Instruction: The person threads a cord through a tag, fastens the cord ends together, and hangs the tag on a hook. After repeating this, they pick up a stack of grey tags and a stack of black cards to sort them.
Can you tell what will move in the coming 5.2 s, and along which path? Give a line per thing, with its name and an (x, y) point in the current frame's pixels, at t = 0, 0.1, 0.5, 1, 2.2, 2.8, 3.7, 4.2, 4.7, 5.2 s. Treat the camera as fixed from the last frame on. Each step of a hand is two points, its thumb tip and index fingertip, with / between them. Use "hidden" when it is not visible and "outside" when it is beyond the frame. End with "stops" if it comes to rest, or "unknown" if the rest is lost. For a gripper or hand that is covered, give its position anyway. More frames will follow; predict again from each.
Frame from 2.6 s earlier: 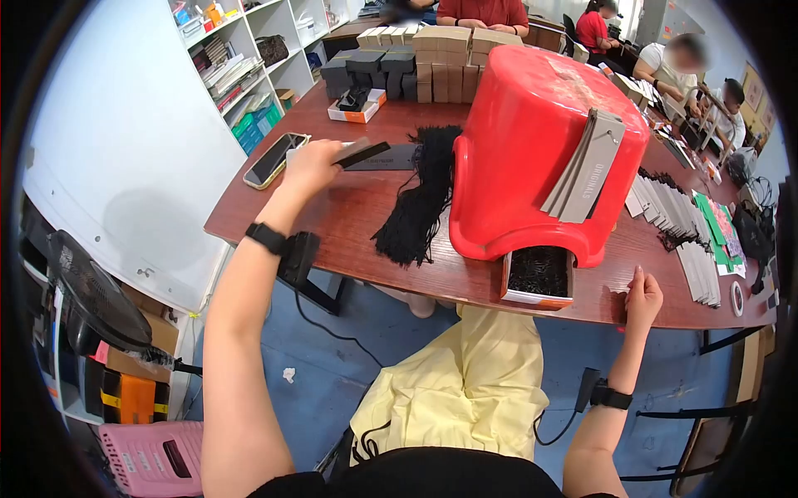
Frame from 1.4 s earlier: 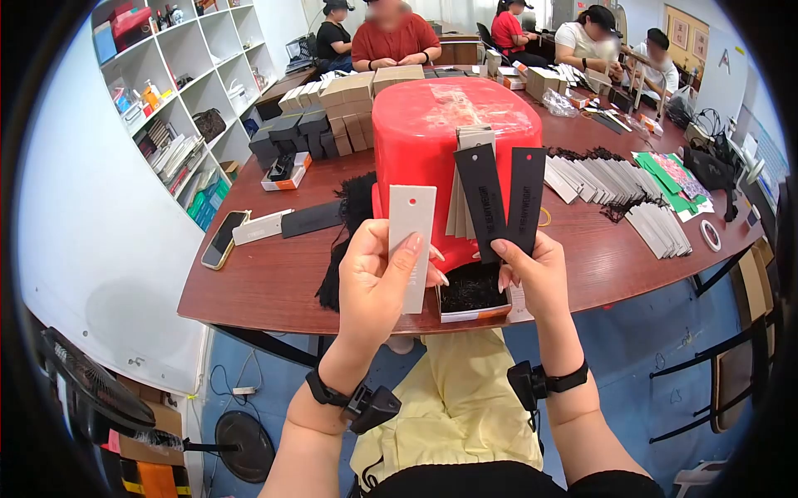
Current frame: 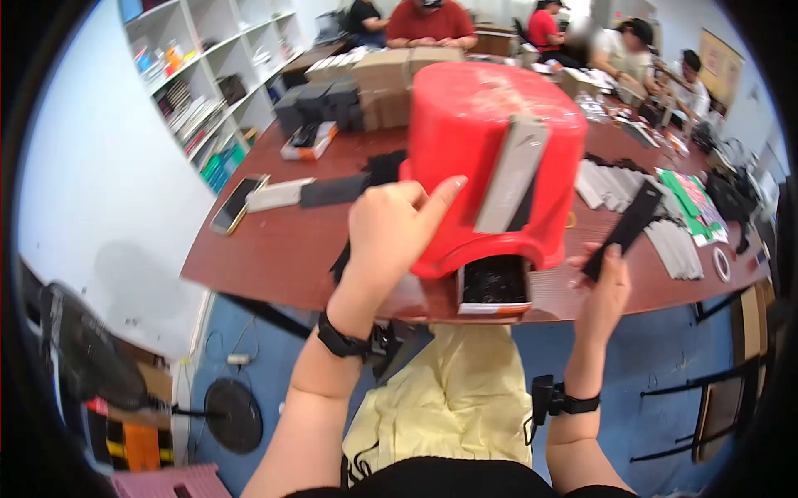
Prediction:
grey paper tag: (278, 194) (278, 194) (285, 190) (262, 171) (522, 172) (523, 182) stops
black card tag: (622, 230) (626, 240) (627, 250) (548, 209) (535, 188) (537, 191) (534, 209) stops
thin black cord: hidden hidden hidden hidden hidden hidden hidden (358, 198) (451, 352) (503, 352)
left hand: (453, 186)/(417, 216) (371, 182)/(346, 202) (271, 194)/(270, 198) (260, 191)/(250, 183) (520, 219)/(490, 174) (521, 220)/(493, 172) (336, 209)/(348, 202) (357, 196)/(352, 195) (450, 383)/(451, 374) (475, 376)/(477, 363)
right hand: (617, 248)/(590, 249) (619, 259)/(593, 258) (622, 270)/(596, 273) (549, 239)/(525, 253) (532, 206)/(511, 226) (531, 207)/(515, 233) (574, 253)/(563, 275) (573, 273)/(564, 292) (472, 340)/(438, 345) (529, 360)/(508, 371)

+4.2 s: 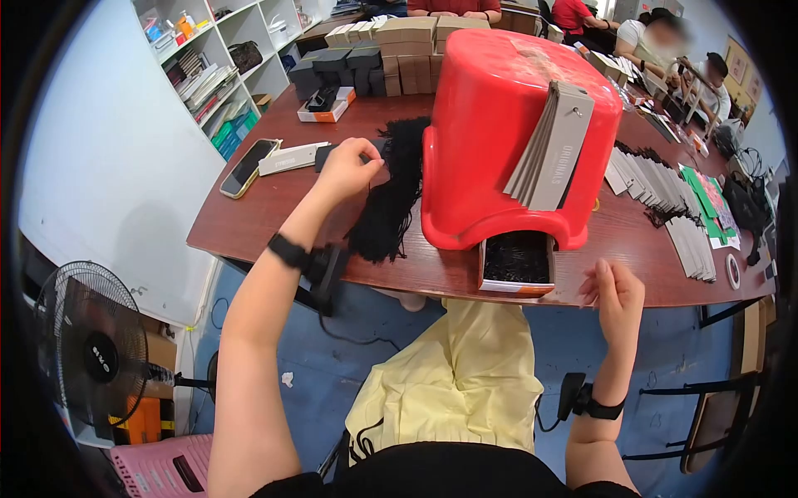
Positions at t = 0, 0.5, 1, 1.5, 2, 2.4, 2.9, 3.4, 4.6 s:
thin black cord: (378, 163) (471, 333) (526, 337) (502, 356) (485, 362) (480, 356) (551, 277) (530, 286) (518, 309)
left hand: (377, 161)/(372, 160) (468, 367)/(470, 357) (495, 360)/(497, 346) (494, 362)/(499, 352) (475, 344)/(482, 342) (480, 335)/(490, 334) (545, 282)/(562, 267) (542, 239)/(554, 230) (508, 321)/(519, 312)
right hand: (602, 260)/(589, 278) (493, 321)/(458, 325) (552, 347)/(529, 357) (493, 369)/(484, 371) (488, 375)/(473, 375) (480, 381)/(468, 382) (521, 335)/(510, 342) (522, 323)/(511, 332) (507, 314)/(490, 315)

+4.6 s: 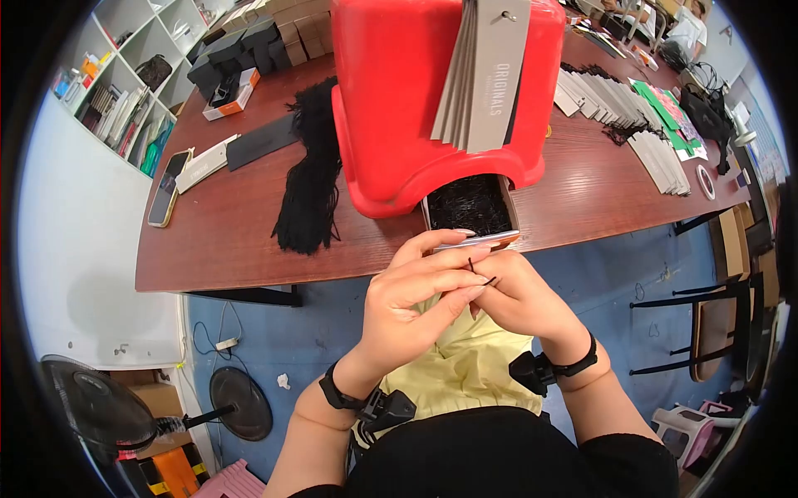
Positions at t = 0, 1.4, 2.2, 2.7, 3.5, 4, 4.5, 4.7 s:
thin black cord: (480, 278) (494, 223) (495, 228) (490, 229) (489, 238) (489, 240) (484, 240) (482, 224)
left hand: (471, 295)/(481, 283) (477, 231)/(484, 224) (480, 242)/(489, 233) (476, 249)/(484, 234) (476, 255)/(486, 239) (472, 256)/(481, 242) (473, 254)/(482, 239) (466, 235)/(466, 215)
right hand: (468, 285)/(447, 290) (503, 195)/(496, 182) (502, 235)/(504, 219) (501, 236)/(501, 219) (513, 225)/(504, 211) (501, 240)/(491, 223) (491, 245)/(484, 231) (502, 218)/(496, 216)

